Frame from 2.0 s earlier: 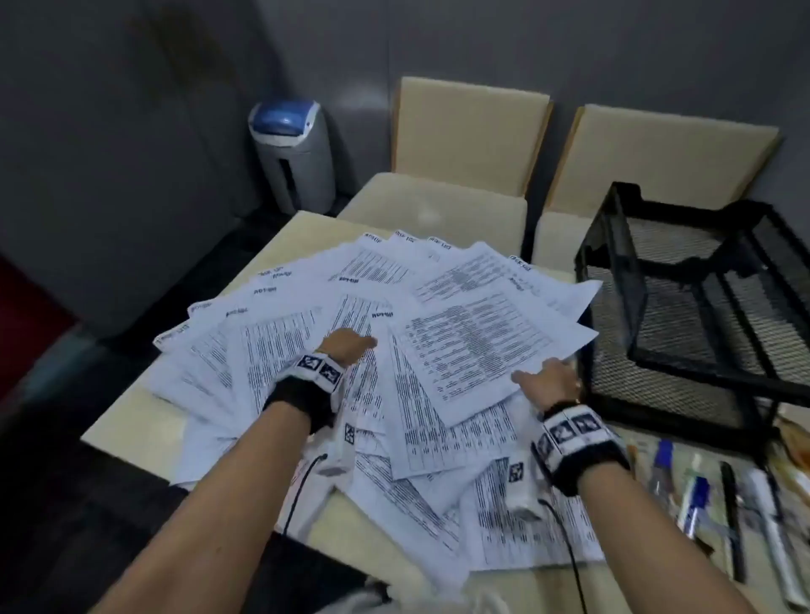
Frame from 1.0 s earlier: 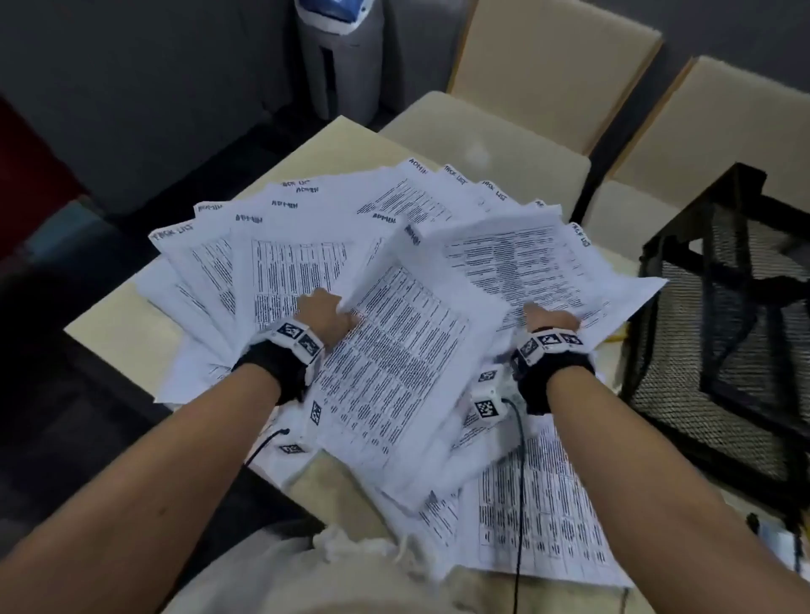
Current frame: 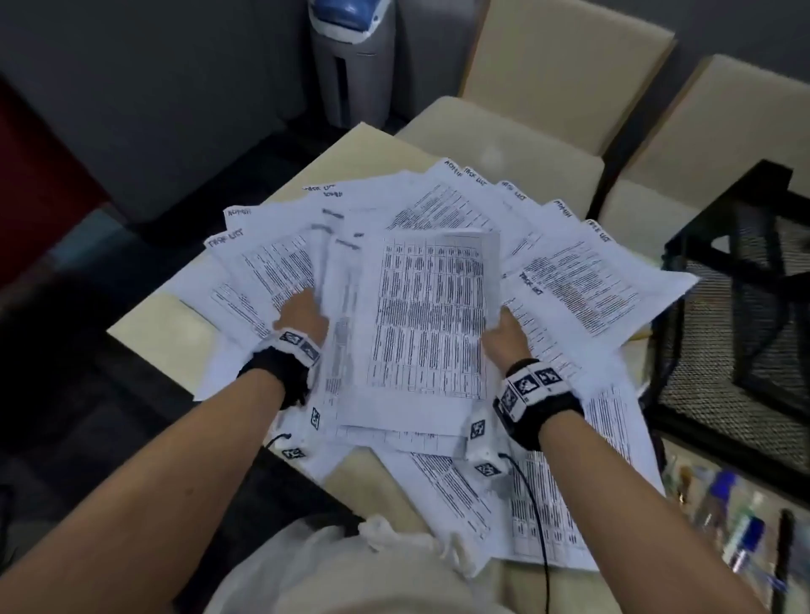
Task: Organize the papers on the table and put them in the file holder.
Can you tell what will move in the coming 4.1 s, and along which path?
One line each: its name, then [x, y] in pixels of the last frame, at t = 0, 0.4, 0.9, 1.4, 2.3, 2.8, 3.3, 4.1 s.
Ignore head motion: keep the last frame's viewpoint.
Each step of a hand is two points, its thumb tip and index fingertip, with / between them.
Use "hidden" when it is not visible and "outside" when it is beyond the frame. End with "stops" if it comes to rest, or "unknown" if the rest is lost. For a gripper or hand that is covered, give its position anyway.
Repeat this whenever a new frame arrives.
stack of printed papers: [420, 329] [408, 350] [553, 154] [564, 260] outside outside outside outside
left hand: [313, 312]/[312, 304] [396, 299]/[351, 319] [481, 184]/[460, 169] [530, 246]/[520, 258] outside outside/[803, 261] [664, 250]/[657, 215] [417, 318]/[385, 282]
right hand: [495, 333]/[493, 310] [453, 358]/[452, 347] [623, 211]/[664, 209] [645, 322]/[662, 312] outside outside outside [603, 351]/[603, 342]

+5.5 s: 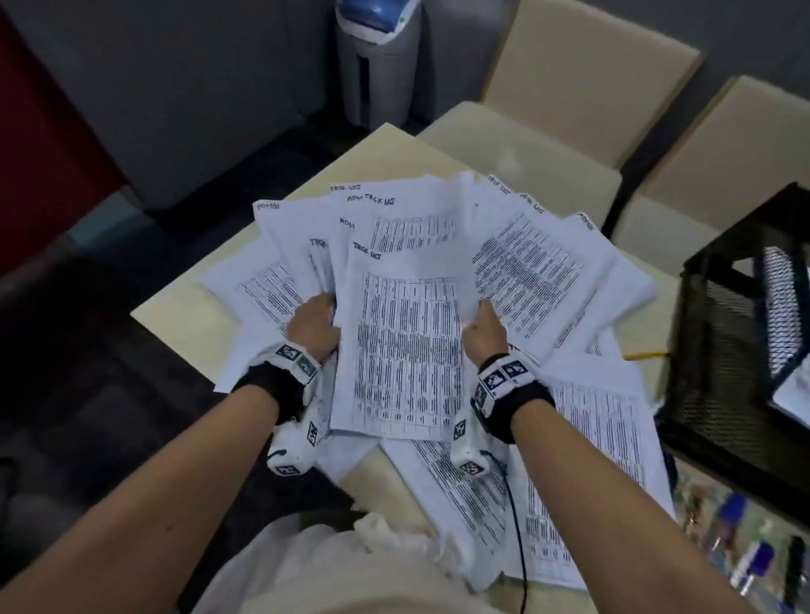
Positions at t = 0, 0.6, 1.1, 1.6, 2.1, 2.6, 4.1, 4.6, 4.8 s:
stack of printed papers: [402, 335] [485, 193] [514, 275] outside outside outside stops
stack of printed papers: hidden hidden hidden hidden hidden [603, 475] [542, 343] [694, 215] [525, 327]
left hand: [351, 309]/[332, 291] [421, 198]/[409, 181] [503, 284]/[483, 257] outside/[786, 124] [803, 374]/outside [601, 303]/[578, 269] [409, 315]/[373, 279] [408, 360]/[368, 288] [409, 332]/[380, 315]
right hand: [474, 326]/[472, 314] [574, 217]/[582, 202] [589, 318]/[608, 292] outside outside [729, 424]/[725, 413] [602, 349]/[606, 358] [792, 260]/[802, 252] [584, 345]/[583, 347]

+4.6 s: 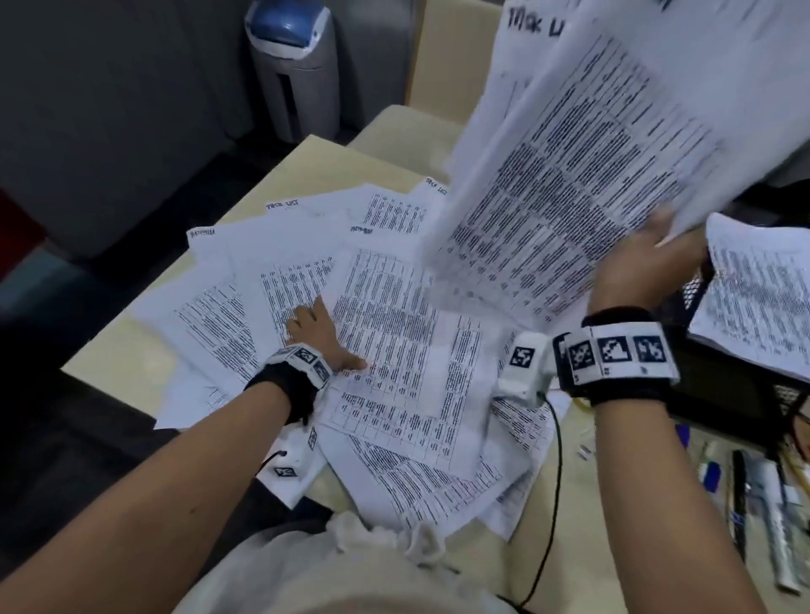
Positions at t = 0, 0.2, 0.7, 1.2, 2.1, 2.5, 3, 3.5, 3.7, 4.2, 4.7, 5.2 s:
stack of printed papers: [582, 177] [468, 308] [448, 331] [605, 178] [506, 280] [670, 173] [781, 287] [731, 277] stops
stack of printed papers: hidden hidden hidden hidden hidden hidden [322, 303] [322, 303] [322, 303] [360, 319] [408, 298] [378, 334]
left hand: [366, 362]/[314, 298] [362, 334]/[332, 323] [419, 317]/[375, 362] [498, 153]/[447, 124] [474, 295]/[464, 267] [612, 143]/[604, 163] [738, 307]/[750, 265] [633, 271]/[619, 219] [442, 299]/[416, 264] [358, 378]/[337, 319] [265, 322]/[193, 323] [305, 319]/[296, 312]
right hand: [672, 205]/[682, 197] [526, 315]/[526, 318] [510, 339]/[524, 292] [676, 214]/[705, 201] [555, 307]/[594, 287] [688, 310]/[694, 285] outside [790, 316]/[808, 281] [570, 337]/[567, 323] [531, 302]/[522, 303] [497, 296]/[492, 297] [437, 339]/[444, 331]

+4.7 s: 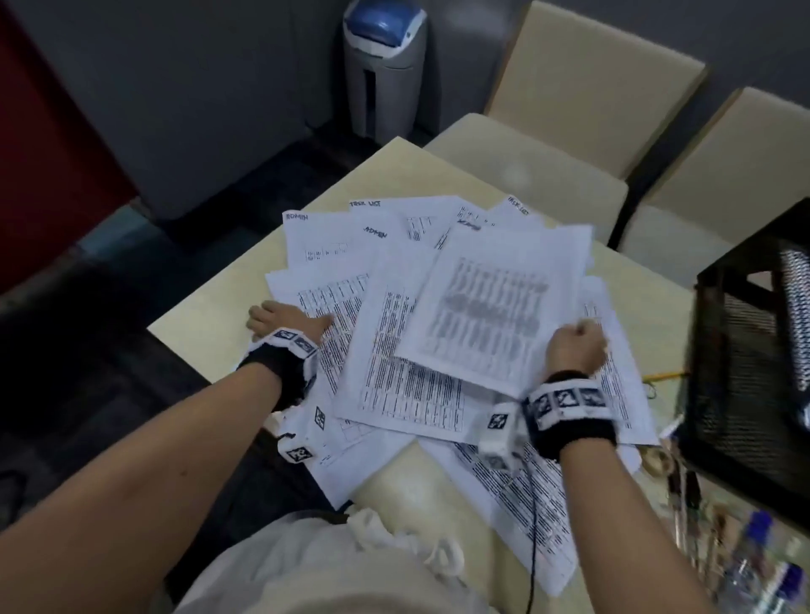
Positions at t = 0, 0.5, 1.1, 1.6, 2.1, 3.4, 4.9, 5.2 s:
stack of printed papers: [475, 317] [437, 346] [469, 401] [526, 396] [484, 366] [590, 322] [762, 430] [762, 430]
stack of printed papers: hidden hidden hidden hidden hidden [417, 409] [464, 429] [460, 438]
left hand: [333, 317]/[267, 305] [373, 321]/[363, 312] [431, 376]/[402, 351] [427, 285]/[414, 271] [471, 335]/[417, 345] [543, 342]/[534, 331] [497, 364]/[449, 318] [441, 358]/[426, 360]
right hand: [574, 333]/[567, 332] [501, 365]/[507, 358] [548, 412]/[562, 405] [625, 413]/[617, 419] [553, 366]/[549, 343] [621, 383]/[628, 384] [665, 449]/[660, 444] [535, 422]/[541, 424]

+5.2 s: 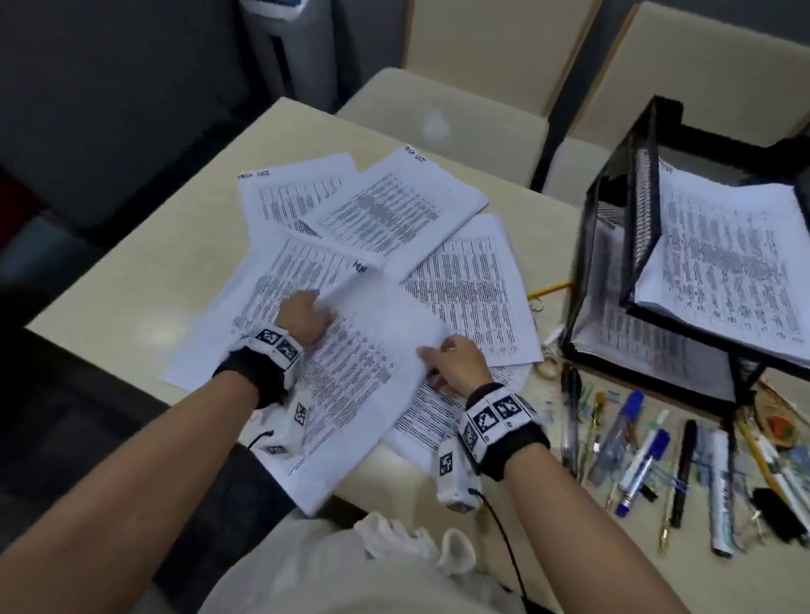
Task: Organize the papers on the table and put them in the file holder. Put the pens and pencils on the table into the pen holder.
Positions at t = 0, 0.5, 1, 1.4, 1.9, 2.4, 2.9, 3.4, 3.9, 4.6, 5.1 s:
stack of printed papers: [342, 373] [303, 315] [264, 190] [329, 293] [288, 302] [315, 155] [383, 342] [367, 221] [372, 254] [567, 349] [674, 355]
left hand: [332, 307]/[323, 313] [272, 302]/[240, 293] [213, 195]/[220, 199] [281, 283]/[276, 274] [242, 301]/[215, 293] [252, 144]/[251, 125] [330, 324]/[320, 327] [328, 215]/[331, 235] [346, 201]/[351, 178] [533, 302]/[521, 303] [610, 330]/[612, 317]
right hand: [422, 349]/[430, 350] [385, 251]/[410, 260] [382, 303]/[434, 278] [441, 312]/[477, 287] [440, 332]/[453, 339] [437, 360]/[462, 335] [454, 330]/[498, 342] [435, 256]/[440, 226] [460, 253]/[480, 224] [628, 424]/[622, 408] [737, 375]/[750, 382]

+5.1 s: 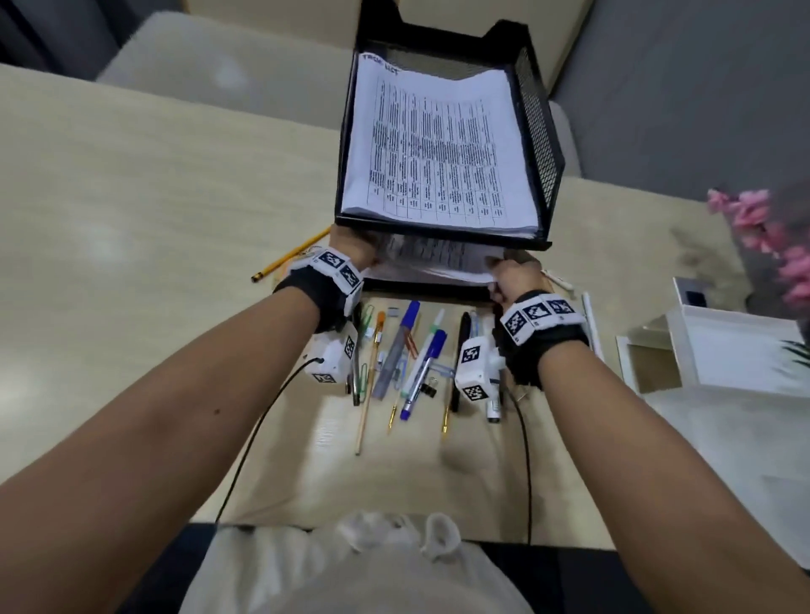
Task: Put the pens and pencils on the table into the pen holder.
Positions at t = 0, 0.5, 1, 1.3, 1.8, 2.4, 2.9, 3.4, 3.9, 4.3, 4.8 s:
stack of printed papers: [433, 257] [417, 255] stops
grey marker with blue cap: [396, 349] [395, 351] [344, 302] [253, 301] [289, 282] [491, 284] outside outside [785, 403] [754, 403] [754, 403]
clear pen with black cap: [342, 343] [342, 343] [342, 343] [342, 343] [308, 324] [463, 369] outside [804, 406] [778, 417] stops
clear pen with black cap: [356, 361] [356, 361] [355, 346] [355, 338] [340, 344] [571, 356] outside [803, 439] [790, 427] stops
left hand: [377, 249]/[379, 236] [342, 292]/[330, 270] [344, 344]/[350, 331] [270, 319]/[272, 340] [318, 303]/[318, 317] [507, 319]/[500, 342] outside [803, 416]/[777, 403] [715, 328]/[693, 332] [504, 310]/[494, 323] [570, 337]/[564, 338]
right hand: [488, 261]/[491, 264] [400, 314]/[410, 329] [353, 274]/[352, 296] [359, 354]/[366, 354] [340, 342]/[338, 355] [538, 370]/[554, 375] outside [784, 452]/[770, 436] [771, 374]/[760, 354] [602, 360]/[594, 345] [606, 335]/[609, 330]

